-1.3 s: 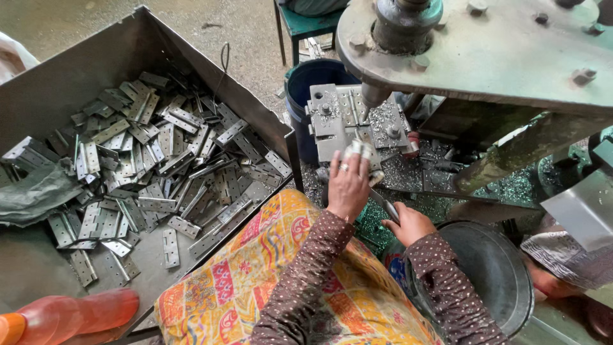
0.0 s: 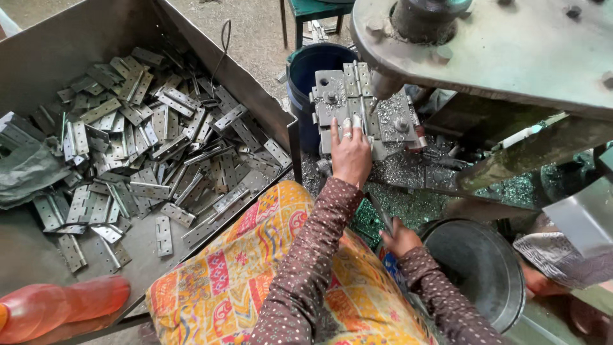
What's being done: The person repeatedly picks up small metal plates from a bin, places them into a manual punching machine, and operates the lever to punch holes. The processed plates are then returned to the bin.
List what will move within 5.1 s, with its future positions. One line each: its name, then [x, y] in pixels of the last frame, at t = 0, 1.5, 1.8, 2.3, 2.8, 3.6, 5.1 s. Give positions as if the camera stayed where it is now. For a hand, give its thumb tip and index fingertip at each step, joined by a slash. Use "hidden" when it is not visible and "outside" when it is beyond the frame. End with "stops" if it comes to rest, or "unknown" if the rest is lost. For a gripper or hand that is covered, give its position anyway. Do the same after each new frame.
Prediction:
metal machine lever: [380, 214] [392, 203] [385, 200] [386, 202] [386, 207] [381, 216] [385, 200]
steel hinge plate: [362, 115] [370, 155] [364, 144] [347, 141] [361, 135] [363, 120] [352, 105]
left hand: [361, 144]/[358, 136] [372, 179]/[368, 163] [377, 152]/[372, 149] [354, 154]/[329, 137] [366, 151]/[357, 130] [362, 145]/[358, 131] [212, 199]/[195, 190]
right hand: [378, 232]/[392, 221] [391, 209]/[402, 199] [390, 212]/[401, 201] [391, 213]/[399, 204] [388, 220]/[398, 210] [380, 233]/[392, 228] [391, 221]/[407, 220]

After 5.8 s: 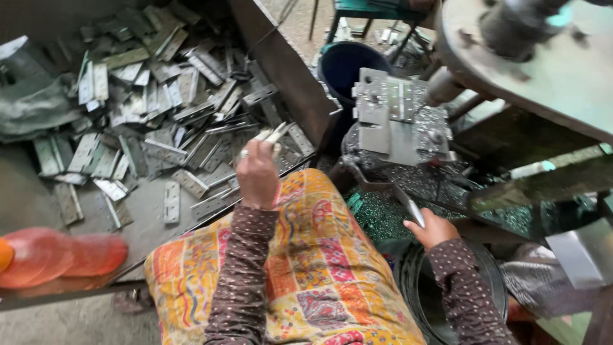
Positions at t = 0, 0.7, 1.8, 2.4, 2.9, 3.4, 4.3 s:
metal machine lever: [406, 202] [409, 207] [398, 214] [399, 216] [396, 216] [397, 218] [413, 204]
steel hinge plate: [400, 102] [410, 98] [411, 87] [406, 87] hidden hidden hidden
steel hinge plate: [275, 136] [406, 135] [406, 125] [403, 123] [401, 110] [402, 101] [406, 139]
left hand: [272, 150]/[268, 145] [409, 156]/[399, 147] [404, 155]/[399, 142] [399, 144]/[394, 141] [398, 140]/[392, 138] [403, 132]/[392, 133] [423, 151]/[421, 142]
right hand: [406, 223]/[422, 223] [406, 225]/[422, 223] [393, 235]/[405, 232] [395, 233]/[410, 230] [394, 235]/[407, 234] [393, 237]/[405, 236] [423, 215]/[434, 205]

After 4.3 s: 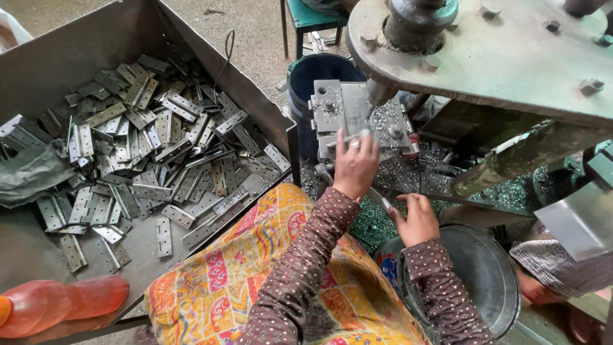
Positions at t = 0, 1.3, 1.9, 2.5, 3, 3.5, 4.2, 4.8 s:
metal machine lever: [381, 200] [383, 201] [380, 209] [379, 217] [385, 197] [384, 196] [381, 203] [384, 207]
steel hinge plate: [356, 141] [359, 120] [354, 112] [355, 104] stops
steel hinge plate: hidden hidden hidden hidden hidden [220, 174] [255, 140] [363, 154]
left hand: [373, 150]/[370, 141] [365, 145]/[357, 139] [358, 134]/[353, 136] [361, 134]/[355, 139] [263, 177]/[246, 169] [235, 177]/[209, 170] [258, 151]/[247, 150] [380, 176]/[359, 155]
right hand: [392, 210]/[401, 199] [382, 226]/[400, 221] [379, 230]/[395, 228] [377, 231]/[391, 229] [389, 218]/[406, 215] [385, 218]/[401, 212] [381, 222]/[398, 217] [380, 222]/[397, 218]

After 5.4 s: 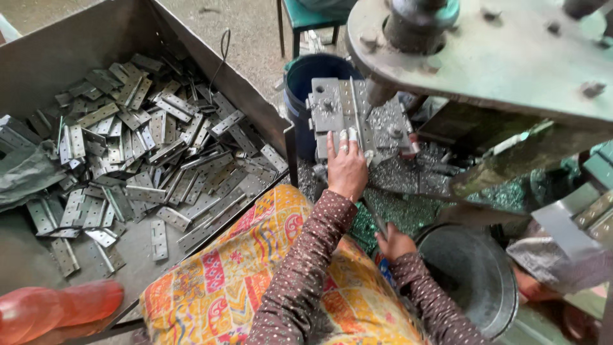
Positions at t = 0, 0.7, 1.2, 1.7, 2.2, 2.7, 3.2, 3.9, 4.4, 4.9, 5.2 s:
metal machine lever: [376, 218] [381, 207] [379, 211] [380, 213] [383, 204] [383, 206] [383, 206] [380, 214] [381, 209] stops
steel hinge plate: [357, 132] [357, 123] [354, 115] [356, 108] [368, 163] [349, 142] [358, 137] [358, 125] [355, 114] [352, 106] [355, 103]
left hand: [358, 157]/[351, 145] [356, 148]/[353, 150] [355, 144]/[354, 144] [358, 135]/[352, 143] [367, 179]/[365, 170] [362, 156]/[362, 142] [363, 162]/[357, 142] [360, 146]/[357, 140] [359, 142]/[354, 145] [355, 140]/[353, 145] [356, 150]/[355, 147]
right hand: [376, 235]/[387, 232] [382, 227]/[399, 223] [381, 233]/[396, 224] [381, 233]/[395, 227] [382, 218]/[396, 211] [382, 220]/[396, 209] [383, 223]/[397, 216] [380, 232]/[393, 231] [381, 229]/[396, 227] [380, 231]/[394, 228] [378, 231]/[387, 227]

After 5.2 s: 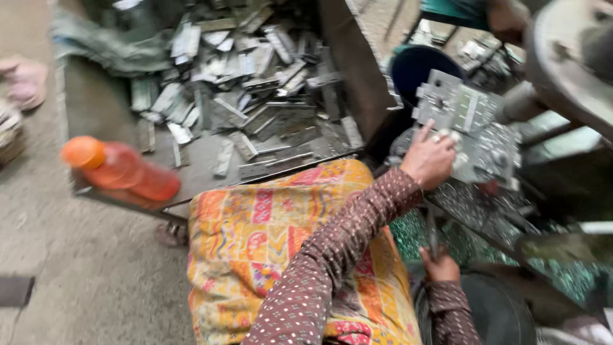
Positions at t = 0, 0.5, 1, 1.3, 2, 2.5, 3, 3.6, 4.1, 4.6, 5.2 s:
metal machine lever: [432, 230] [442, 216] [443, 223] [443, 220] [439, 225] [426, 235] [421, 237] [427, 232] [423, 236] [422, 239] [454, 222]
steel hinge plate: hidden [285, 108] [280, 114] [289, 131] [458, 156] [467, 141] [461, 137] [462, 123] [463, 125] [467, 117] [468, 175]
left hand: [447, 163]/[446, 160] [272, 134]/[264, 114] [271, 118]/[270, 117] [291, 138]/[292, 133] [449, 178]/[449, 160] [448, 169]/[448, 158] [451, 162]/[444, 161] [451, 152]/[442, 154] [447, 156]/[440, 155] [453, 146]/[443, 152] [455, 189]/[455, 177]
right hand: [419, 249]/[429, 250] [440, 242]/[455, 245] [439, 247]/[450, 251] [437, 244]/[448, 247] [429, 240]/[447, 246] [419, 249]/[432, 248] [414, 251]/[428, 252] [417, 248]/[431, 254] [414, 252]/[427, 253] [416, 253]/[428, 255] [456, 232]/[470, 226]

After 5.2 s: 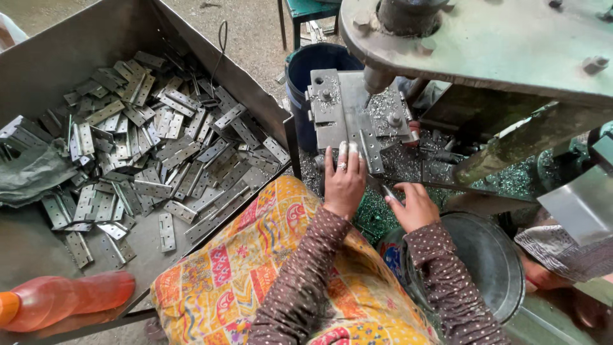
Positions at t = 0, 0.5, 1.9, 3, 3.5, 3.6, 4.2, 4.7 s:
metal machine lever: [385, 192] [380, 195] [382, 210] [378, 200] [379, 209] [382, 201] stops
steel hinge plate: [366, 151] [346, 135] [357, 127] [348, 102] stops
steel hinge plate: hidden hidden hidden hidden hidden hidden [208, 166] [337, 139]
left hand: [363, 168]/[358, 158] [348, 134]/[343, 131] [360, 146]/[354, 132] [351, 136]/[349, 136] [344, 149]/[341, 138] [310, 156]/[303, 144] [208, 173]/[208, 169] [344, 168]/[343, 153]
right hand: [389, 201]/[399, 189] [388, 202]/[398, 190] [379, 229]/[392, 219] [380, 220]/[397, 215] [375, 229]/[389, 225] [384, 220]/[398, 217] [385, 220]/[402, 220] [380, 219]/[398, 214]

